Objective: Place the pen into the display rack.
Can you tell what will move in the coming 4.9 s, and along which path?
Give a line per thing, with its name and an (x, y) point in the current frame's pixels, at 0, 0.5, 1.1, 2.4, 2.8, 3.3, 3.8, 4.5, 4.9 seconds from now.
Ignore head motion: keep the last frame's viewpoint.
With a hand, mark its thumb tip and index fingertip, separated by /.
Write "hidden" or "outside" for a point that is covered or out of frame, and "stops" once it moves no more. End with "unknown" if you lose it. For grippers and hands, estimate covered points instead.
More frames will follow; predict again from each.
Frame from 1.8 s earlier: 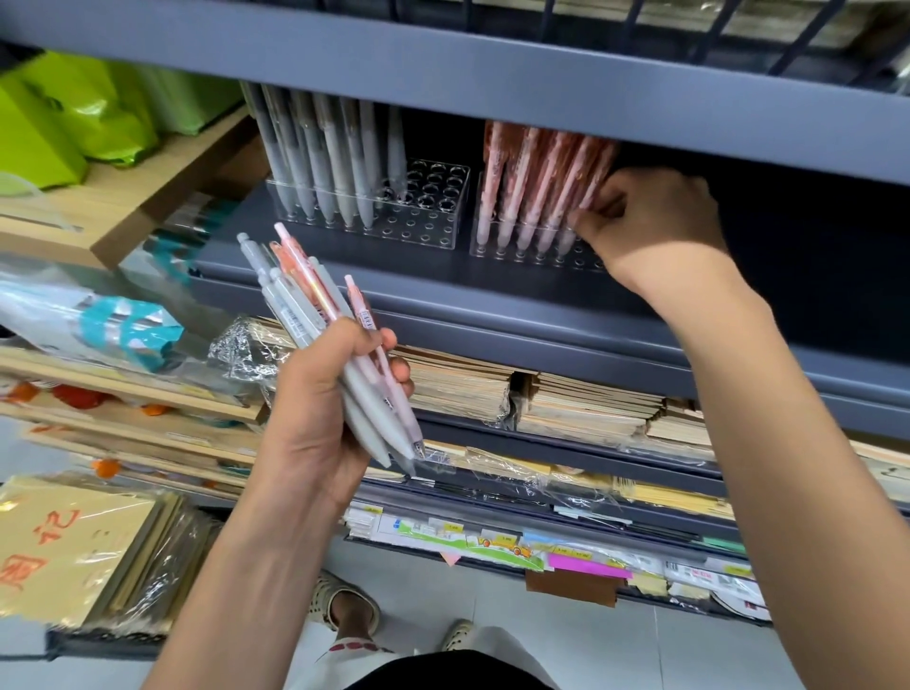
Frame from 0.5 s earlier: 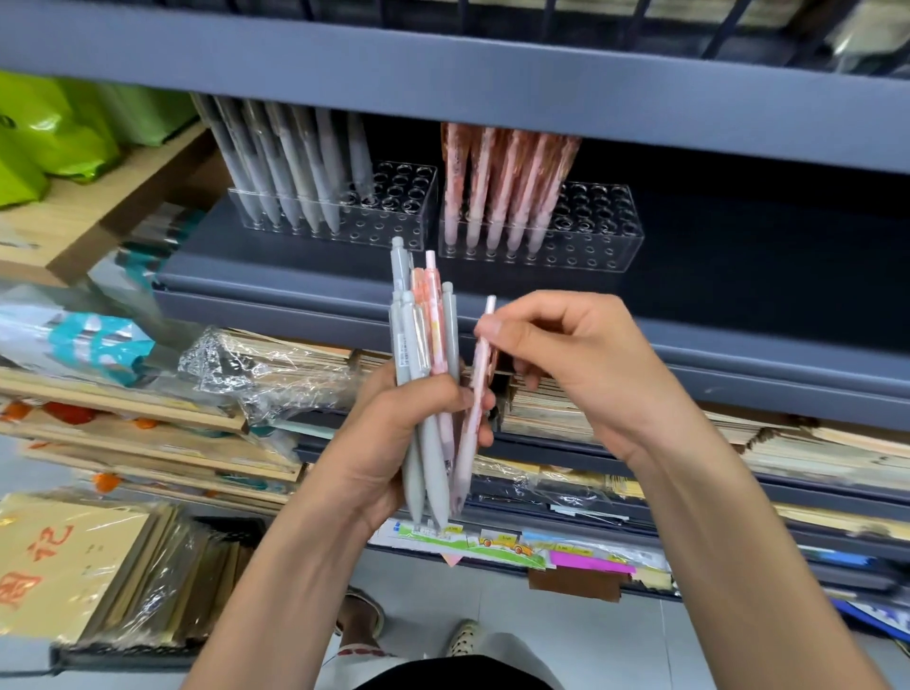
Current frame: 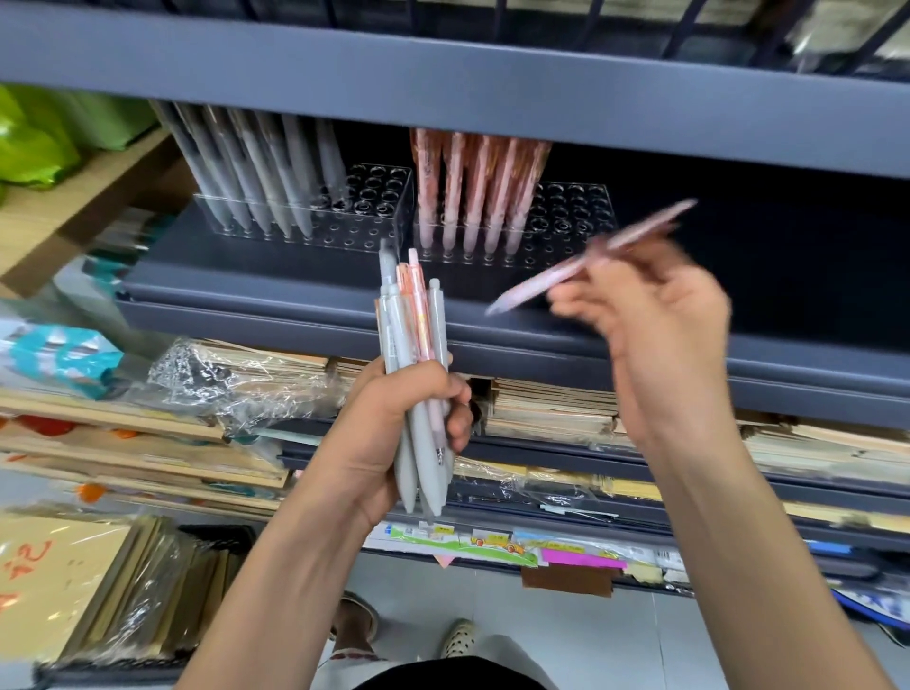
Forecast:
bunch of grey and pink pens: (414, 373) (398, 363) (388, 370) (278, 358) (139, 337) (103, 316) (110, 312) (148, 325) (132, 330)
pink pen: (590, 258) (584, 165) hidden hidden hidden hidden hidden hidden hidden
grey pen: hidden hidden hidden (332, 291) (351, 156) (321, 163) (316, 173) (243, 160) (243, 160)
light grey pen: hidden hidden hidden hidden (199, 311) (167, 297) (176, 304) (305, 215) (281, 162)
left hand: (466, 397)/(456, 381) (451, 383)/(436, 361) (434, 392)/(442, 369) (319, 369)/(334, 344) (181, 344)/(199, 334) (134, 332)/(165, 317) (141, 330)/(169, 304) (197, 324)/(209, 317) (182, 326)/(188, 324)
right hand: (587, 257)/(585, 252) (632, 168)/(607, 174) (553, 139)/(557, 135) (344, 249)/(345, 239) (371, 162)/(361, 149) (340, 127)/(361, 143) (327, 134)/(355, 144) (327, 146)/(322, 156) (320, 129)/(285, 104)

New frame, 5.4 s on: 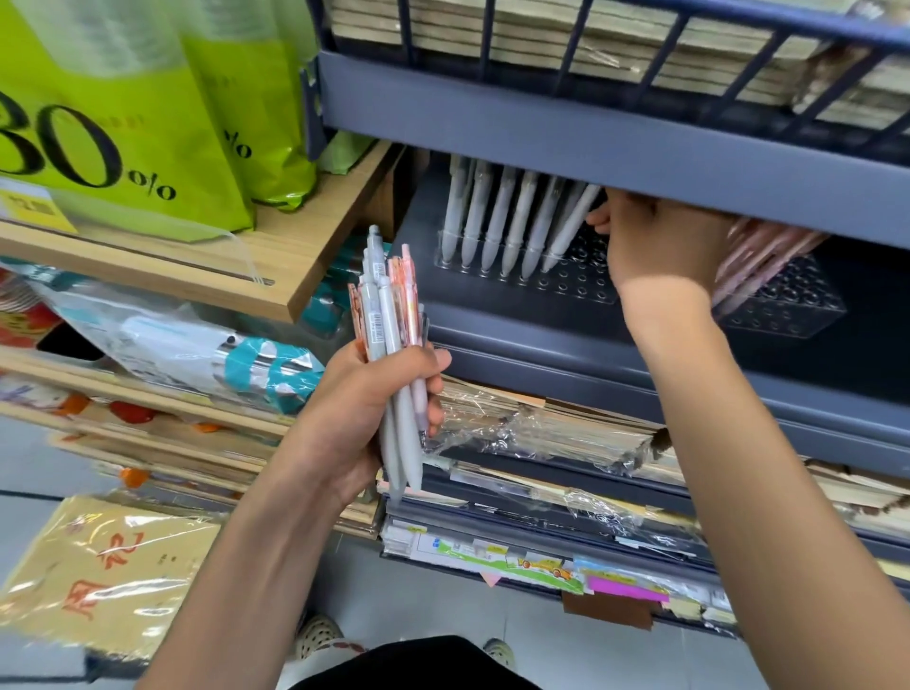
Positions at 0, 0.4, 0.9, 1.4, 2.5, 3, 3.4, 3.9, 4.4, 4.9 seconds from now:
bunch of grey and pink pens: (390, 359) (385, 348) (418, 355) (544, 414) (697, 452) (681, 451) (703, 451) (696, 452) (661, 436) (622, 411)
pink pen: hidden hidden hidden (573, 397) (860, 255) hidden hidden hidden hidden hidden
grey pen: hidden hidden hidden hidden hidden hidden hidden (787, 469) (807, 497) (842, 460)
left hand: (449, 361)/(433, 352) (440, 356)/(429, 349) (475, 368)/(461, 360) (600, 447)/(588, 434) (771, 435)/(725, 449) (741, 430)/(723, 446) (769, 439)/(741, 450) (745, 478)/(729, 442) (701, 444)/(693, 444) (664, 404)/(651, 401)
right hand: (614, 178)/(591, 202) (598, 171)/(596, 187) (607, 177)/(601, 222) (587, 355)/(582, 351) outside (856, 202)/(852, 184) (830, 207)/(802, 208) (755, 427)/(743, 423) (790, 441)/(782, 438) (875, 392)/(867, 390)

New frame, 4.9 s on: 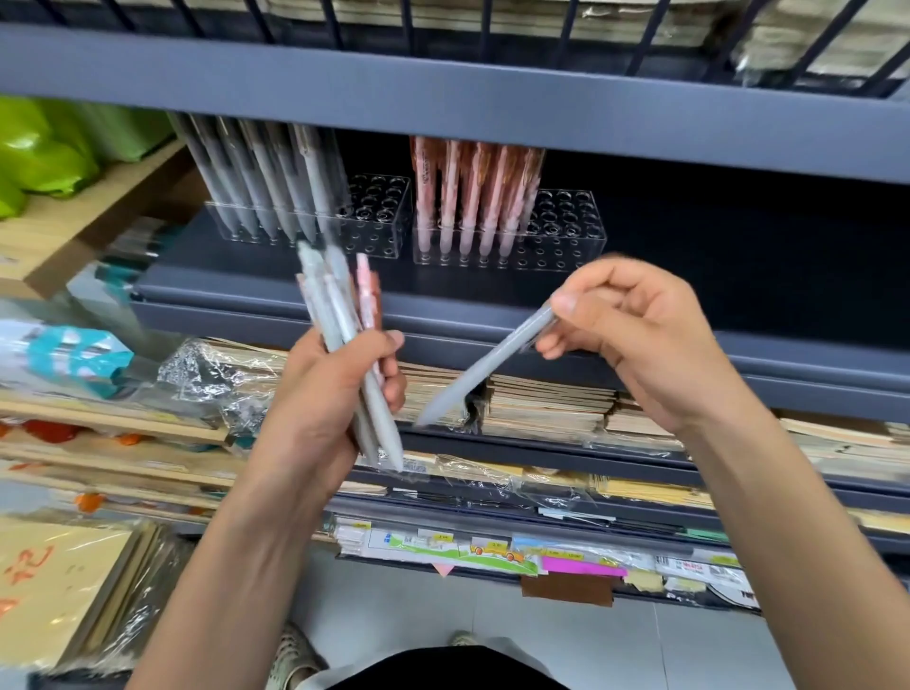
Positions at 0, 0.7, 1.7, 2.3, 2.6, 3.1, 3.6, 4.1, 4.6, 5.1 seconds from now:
bunch of grey and pink pens: (350, 349) (355, 362) (188, 314) (137, 309) (117, 314) (141, 331) (169, 352) (285, 362) (349, 380) (362, 377)
grey pen: (491, 361) (488, 293) (327, 273) (350, 170) (335, 147) (346, 158) (354, 166) stops
pink pen: (370, 313) (384, 335) (219, 291) (167, 286) (154, 290) (177, 305) (212, 326) (525, 247) (573, 182) hidden
left hand: (401, 340)/(378, 336) (406, 356)/(392, 350) (241, 308)/(239, 305) (201, 304)/(180, 294) (165, 313)/(180, 317) (195, 328)/(183, 324) (237, 357)/(219, 358) (341, 360)/(335, 358) (379, 333)/(395, 358) (364, 345)/(395, 356)
right hand: (552, 298)/(554, 299) (548, 224)/(553, 232) (362, 194)/(365, 210) (365, 165)/(356, 146) (334, 149)/(350, 151) (363, 146)/(362, 155) (238, 261)/(238, 272) (585, 224)/(582, 215) (652, 169)/(629, 160) (560, 136)/(566, 133)

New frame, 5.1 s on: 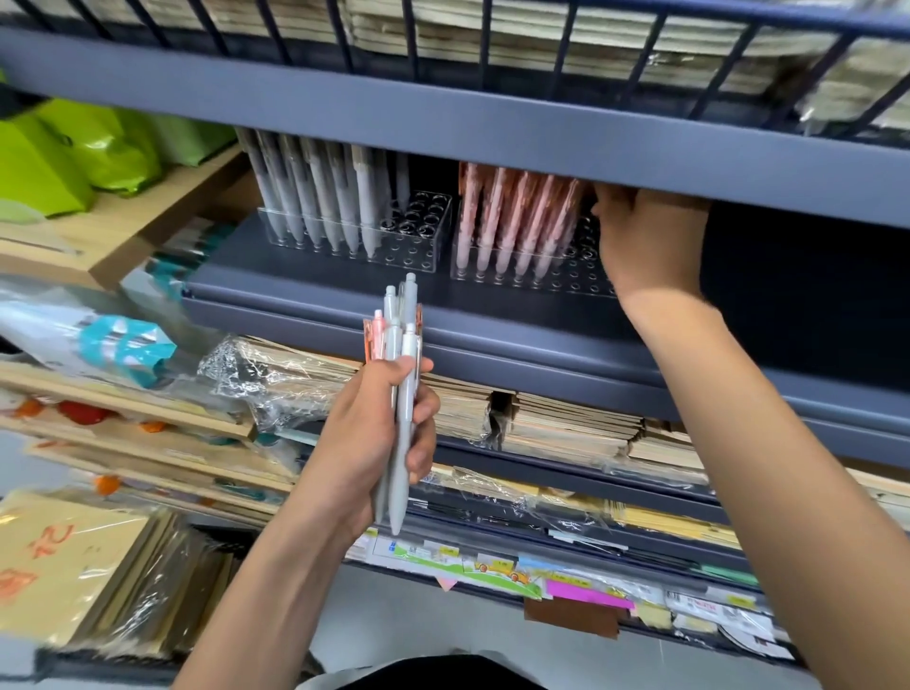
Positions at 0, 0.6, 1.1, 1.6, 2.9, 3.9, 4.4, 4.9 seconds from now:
bunch of grey and pink pens: (397, 387) (432, 376) (406, 359) (306, 332) (207, 322) (234, 333) (199, 328) (221, 330)
light grey pen: (402, 427) (438, 414) (407, 417) (368, 307) (388, 191) (335, 178) hidden hidden
grey pen: hidden hidden hidden hidden (208, 371) (387, 191) (377, 180) (401, 190)
grey pen: hidden hidden hidden hidden (251, 291) (265, 337) (234, 331) (255, 338)
pink pen: hidden hidden hidden hidden (222, 291) (239, 312) (207, 307) (231, 314)
grey pen: hidden hidden hidden hidden (196, 285) (217, 308) (186, 304) (207, 305)
pink pen: hidden hidden hidden hidden (179, 308) (199, 329) (165, 323) (188, 323)
left hand: (401, 356)/(429, 369) (466, 347)/(462, 378) (437, 341)/(443, 361) (338, 333)/(343, 341) (240, 315)/(240, 337) (250, 335)/(252, 348) (208, 334)/(217, 343) (228, 346)/(242, 341)
right hand: (605, 166)/(610, 163) (487, 325)/(481, 327) (450, 337)/(450, 345) (408, 268)/(405, 267) (405, 158)/(413, 188) (432, 168)/(431, 190) (398, 144)/(426, 178) (411, 137)/(452, 126)

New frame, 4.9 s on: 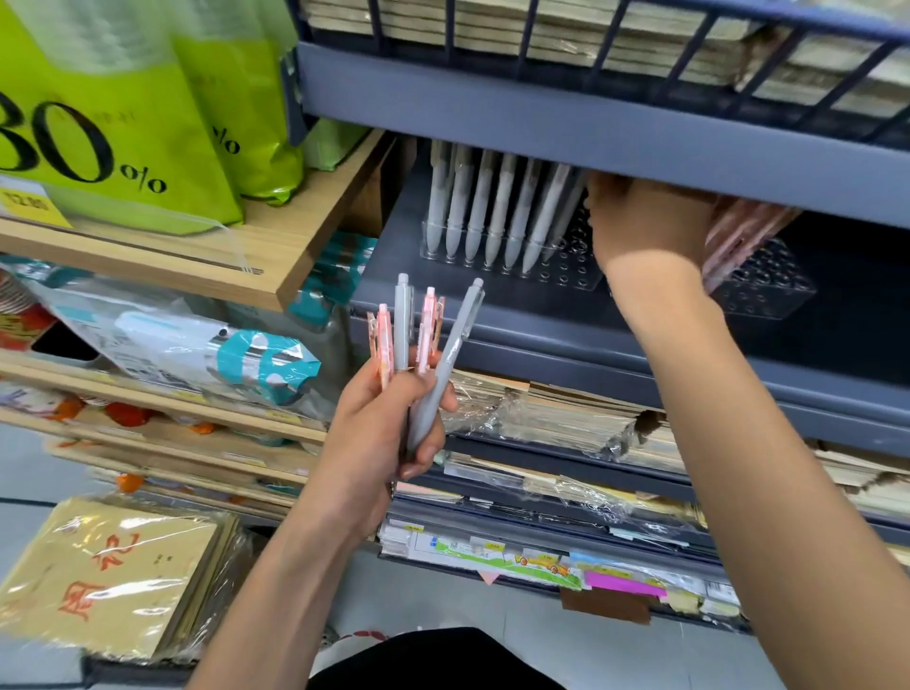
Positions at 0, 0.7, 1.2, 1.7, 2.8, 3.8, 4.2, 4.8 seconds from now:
bunch of grey and pink pens: (417, 356) (471, 347) (438, 332) (424, 333) (514, 365) (620, 378) (629, 378) hidden
grey pen: (445, 363) (633, 261) (579, 221) (566, 223) stops
pink pen: (427, 339) (483, 354) (453, 341) (442, 342) (542, 381) (763, 261) (749, 258) (774, 255)
grey pen: (402, 330) (467, 333) (435, 324) (424, 324) (520, 350) (622, 384) (632, 385) (715, 400)
pink pen: (384, 349) (452, 343) (416, 327) (404, 325) (499, 362) (608, 372) (614, 374) (682, 405)
left hand: (425, 373)/(439, 367) (491, 342)/(508, 350) (454, 328)/(476, 342) (438, 331)/(460, 343) (536, 374)/(548, 368) (630, 395)/(643, 397) (636, 387)/(652, 384) (727, 424)/(723, 419)
right hand: (610, 156)/(636, 143) (666, 219)/(655, 230) (613, 183)/(604, 200) (567, 193)/(569, 213) (571, 329)/(568, 337) (821, 212)/(821, 224) (799, 204)/(780, 238) (744, 353)/(739, 373)

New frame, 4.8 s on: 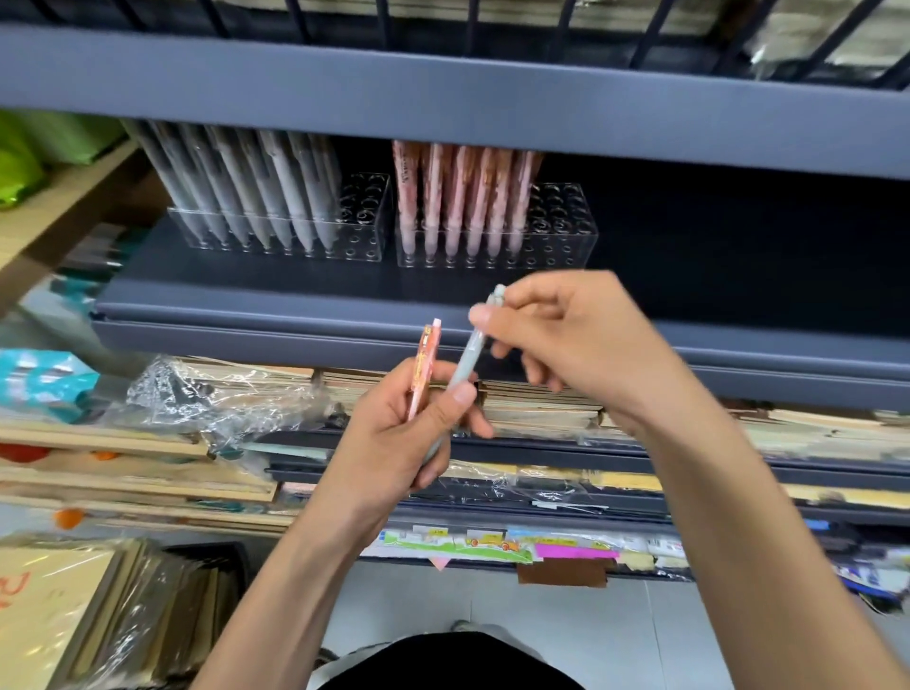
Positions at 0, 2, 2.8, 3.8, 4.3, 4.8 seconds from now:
grey pen: (468, 363) (292, 176) hidden hidden hidden hidden
pink pen: (422, 373) (192, 346) (615, 230) hidden hidden hidden
left hand: (469, 386)/(470, 382) (190, 340)/(213, 334) (426, 366)/(434, 341) (467, 357)/(445, 309) (451, 377)/(458, 332) (457, 544)/(465, 548)
right hand: (470, 308)/(482, 330) (323, 207)/(308, 229) (684, 206)/(693, 199) unknown

